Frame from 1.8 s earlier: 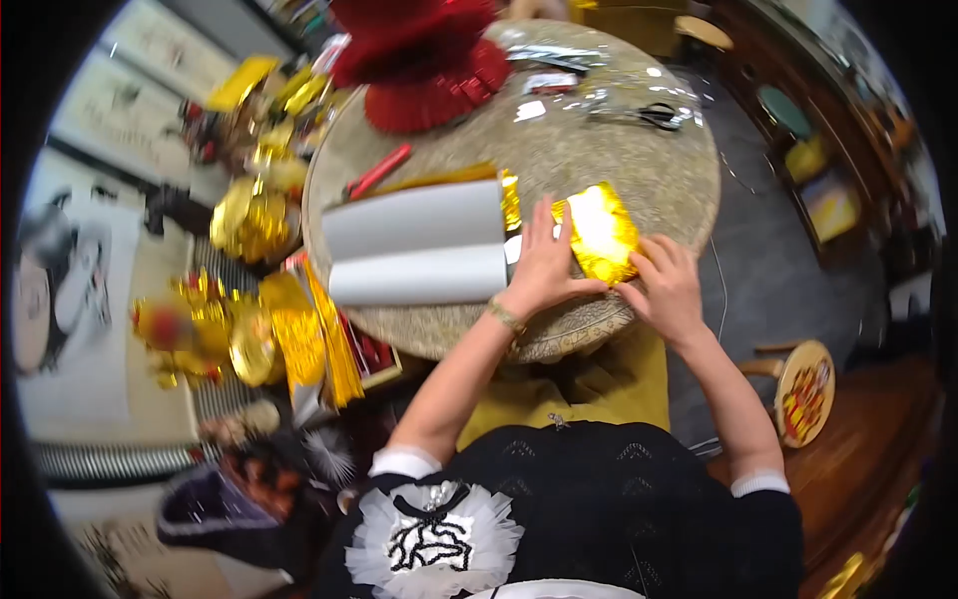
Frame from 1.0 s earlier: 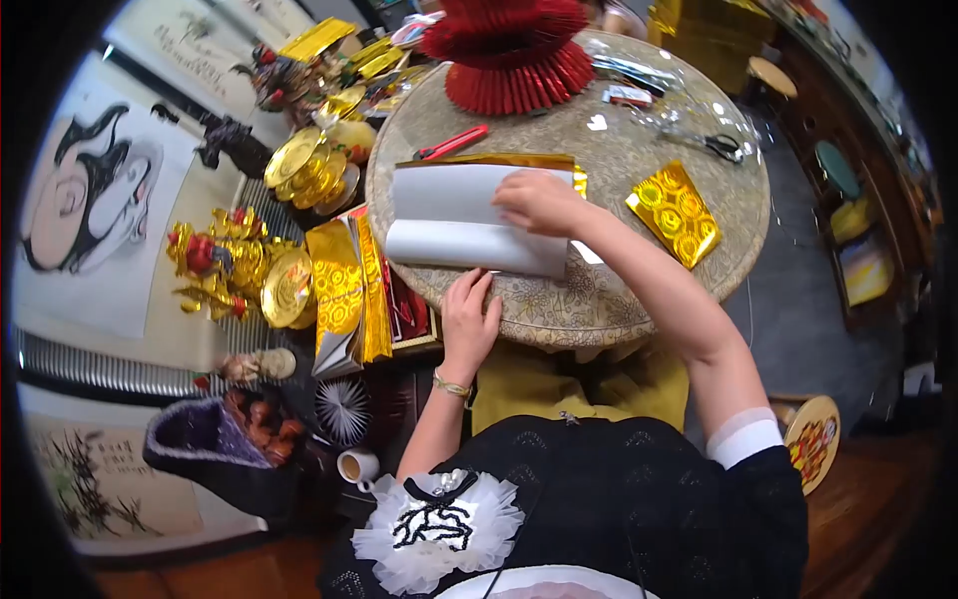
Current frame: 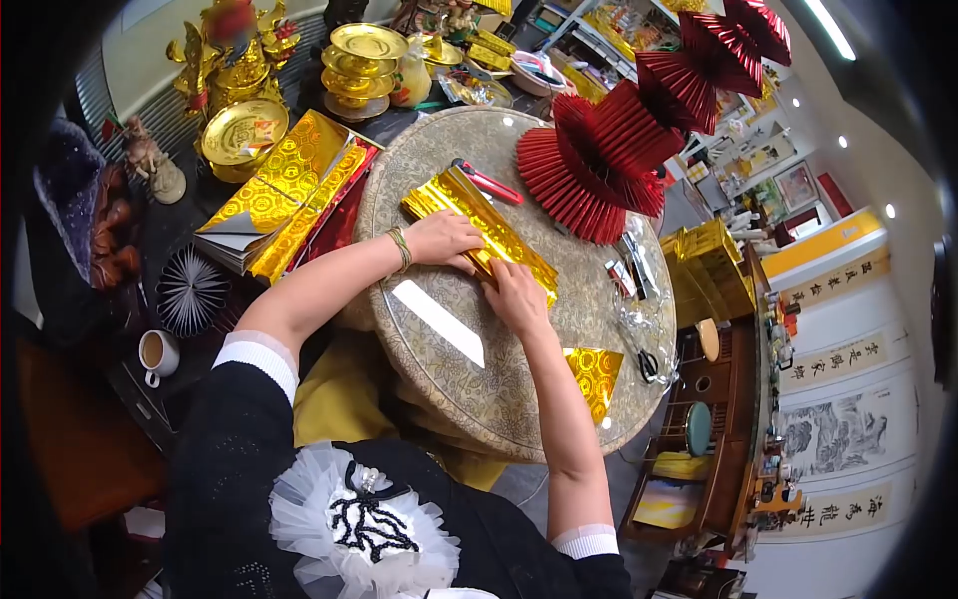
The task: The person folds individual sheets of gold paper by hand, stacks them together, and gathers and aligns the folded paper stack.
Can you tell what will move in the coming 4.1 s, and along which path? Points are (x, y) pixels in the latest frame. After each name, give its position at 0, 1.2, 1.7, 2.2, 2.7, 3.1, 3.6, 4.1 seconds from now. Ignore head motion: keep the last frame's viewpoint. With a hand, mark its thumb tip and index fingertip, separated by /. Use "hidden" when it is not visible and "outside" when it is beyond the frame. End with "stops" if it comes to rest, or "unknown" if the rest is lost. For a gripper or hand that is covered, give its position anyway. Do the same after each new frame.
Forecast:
stack of folded gold paper: (482, 237) (494, 347) (499, 348) (485, 355) (488, 352) (493, 347) (547, 343) (614, 330)
single gold paper sheet: (594, 379) (596, 387) (610, 382) (531, 323) (526, 348) hidden hidden hidden
left hand: (469, 272)/(480, 243) (474, 349)/(505, 348) (476, 351)/(508, 346) (473, 349)/(490, 346) (490, 350)/(526, 343) (485, 357)/(510, 352) (537, 338)/(565, 348) (641, 347)/(646, 299)
right hand: (484, 285)/(493, 261) (581, 400)/(599, 405) (618, 399)/(623, 399) (553, 364)/(549, 359) (534, 389)/(518, 380) (522, 340)/(542, 324) (560, 362)/(544, 338) (588, 357)/(598, 339)

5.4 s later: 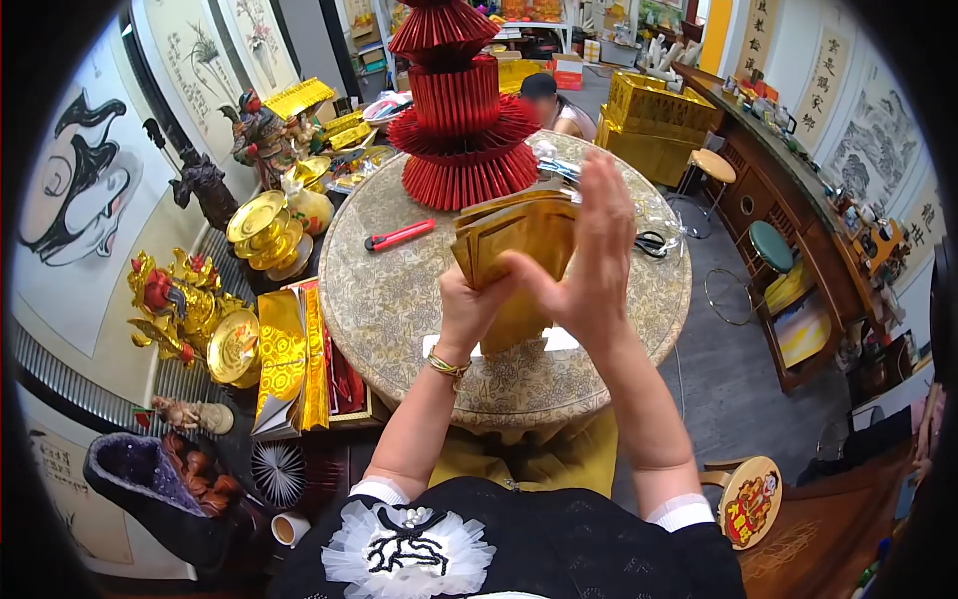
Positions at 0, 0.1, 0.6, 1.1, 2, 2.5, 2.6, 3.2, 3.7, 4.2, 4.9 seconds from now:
stack of folded gold paper: (516, 267) (498, 267) (516, 273) (518, 270) (488, 243) (516, 329) (518, 326) (517, 323) (526, 318) (537, 278) (509, 269)
left hand: (515, 274)/(508, 264) (519, 274)/(504, 255) (506, 265)/(500, 253) (510, 261)/(509, 254) (486, 255)/(490, 242) (497, 324)/(498, 310) (469, 322)/(470, 305) (474, 317)/(469, 303) (527, 327)/(518, 300) (420, 189)/(412, 177) (495, 263)/(539, 226)
right hand: (520, 237)/(598, 155) (492, 271)/(497, 166) (517, 304)/(545, 244) (507, 317)/(513, 297) (575, 316)/(585, 296) (572, 323)/(572, 319) (577, 320)/(578, 315) (566, 323)/(571, 308) (540, 314)/(540, 303) (580, 317)/(569, 305) (525, 335)/(521, 306)

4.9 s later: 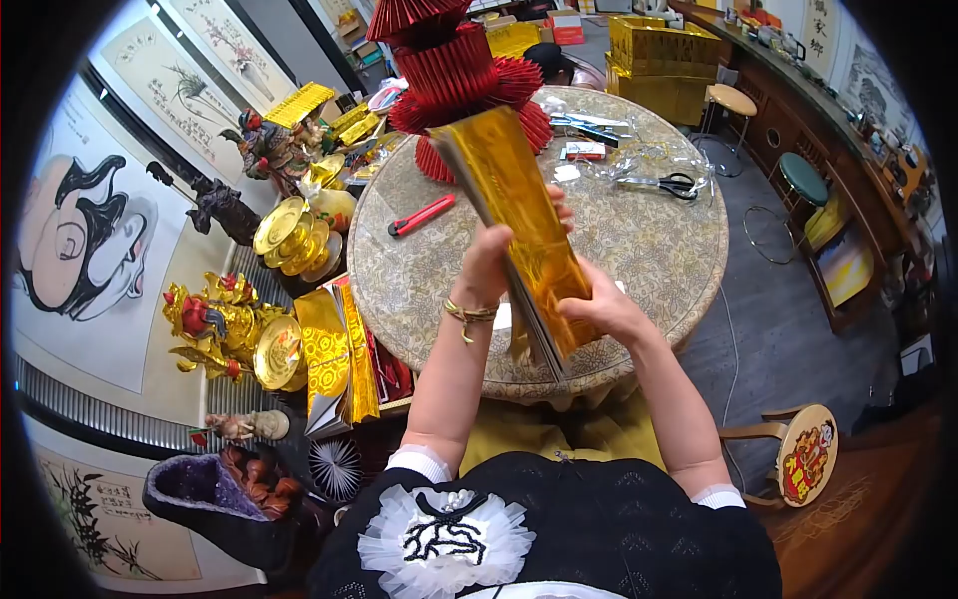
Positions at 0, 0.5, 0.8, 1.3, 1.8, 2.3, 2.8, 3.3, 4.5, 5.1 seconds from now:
stack of folded gold paper: (524, 232) (507, 219) (533, 215) (528, 240) (539, 263) (560, 248) (531, 228) (555, 219) (570, 284) (569, 260)
left hand: (502, 228)/(549, 181) (495, 207)/(523, 159) (553, 255)/(545, 171) (561, 300)/(530, 198) (579, 313)/(506, 186) (587, 312)/(515, 182) (561, 282)/(530, 187) (538, 239)/(534, 197) (548, 275)/(548, 277) (512, 230)/(514, 199)
right hand: (552, 299)/(547, 269) (556, 298)/(584, 233) (528, 323)/(583, 217) (562, 325)/(574, 196) (548, 312)/(496, 158) (558, 269)/(557, 265) (529, 336)/(561, 243) (559, 280)/(553, 281) (607, 280)/(573, 232) (629, 266)/(617, 258)

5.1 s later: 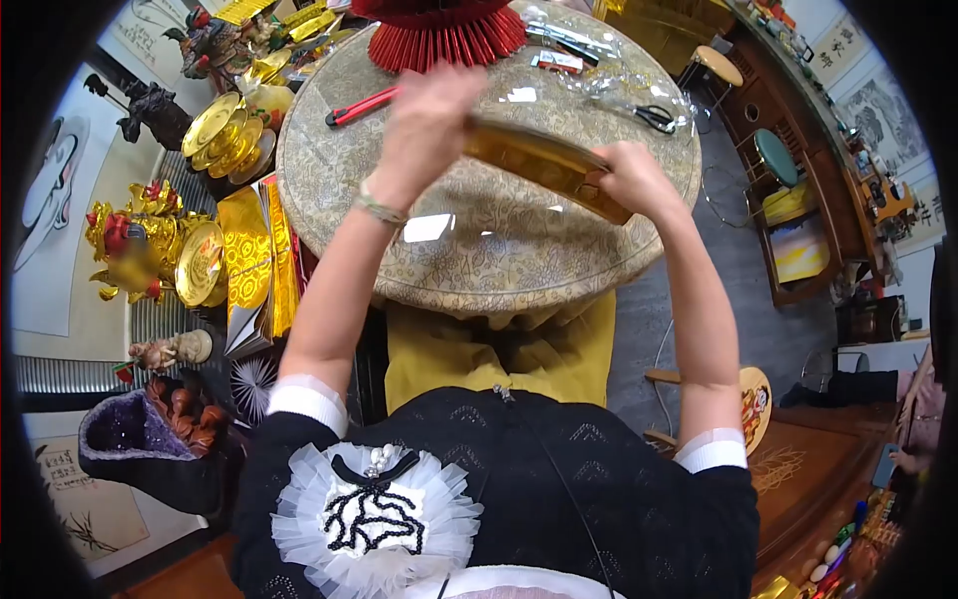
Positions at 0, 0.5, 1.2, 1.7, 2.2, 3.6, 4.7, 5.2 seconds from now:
stack of folded gold paper: (531, 162) (540, 152) (531, 200) (528, 201) (531, 201) (710, 257) (529, 361) (534, 372)
left hand: (474, 116)/(483, 81) (511, 153)/(509, 140) (510, 192)/(508, 177) (502, 192)/(491, 178) (533, 196)/(540, 161) (677, 307)/(683, 302) (466, 272)/(483, 236) (439, 294)/(439, 257)
right hand: (600, 179)/(586, 169) (577, 218)/(587, 196) (578, 188)/(579, 182) (583, 195)/(582, 186) (579, 207)/(579, 190) (710, 315)/(714, 289) (569, 425)/(570, 413) (579, 411)/(587, 380)

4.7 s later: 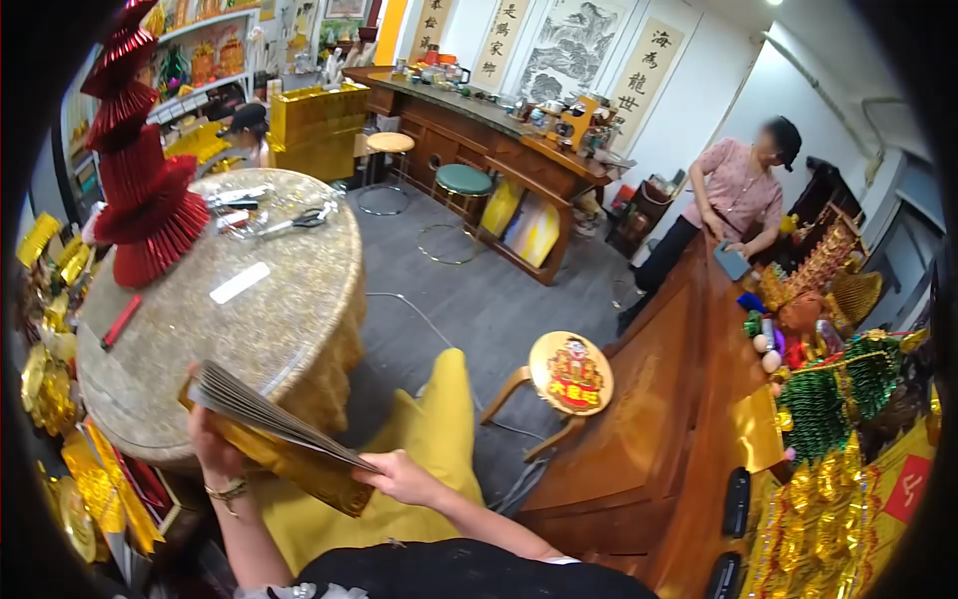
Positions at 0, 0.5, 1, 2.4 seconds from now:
stack of folded gold paper: (281, 442) (287, 446) (244, 390) (185, 363)
left hand: (200, 396)/(201, 367) (186, 417)/(174, 389) (213, 385)/(222, 368) (197, 377)/(205, 373)
right hand: (357, 475)/(354, 467) (350, 458)/(346, 434) (315, 430)/(317, 426) (242, 341)/(259, 348)

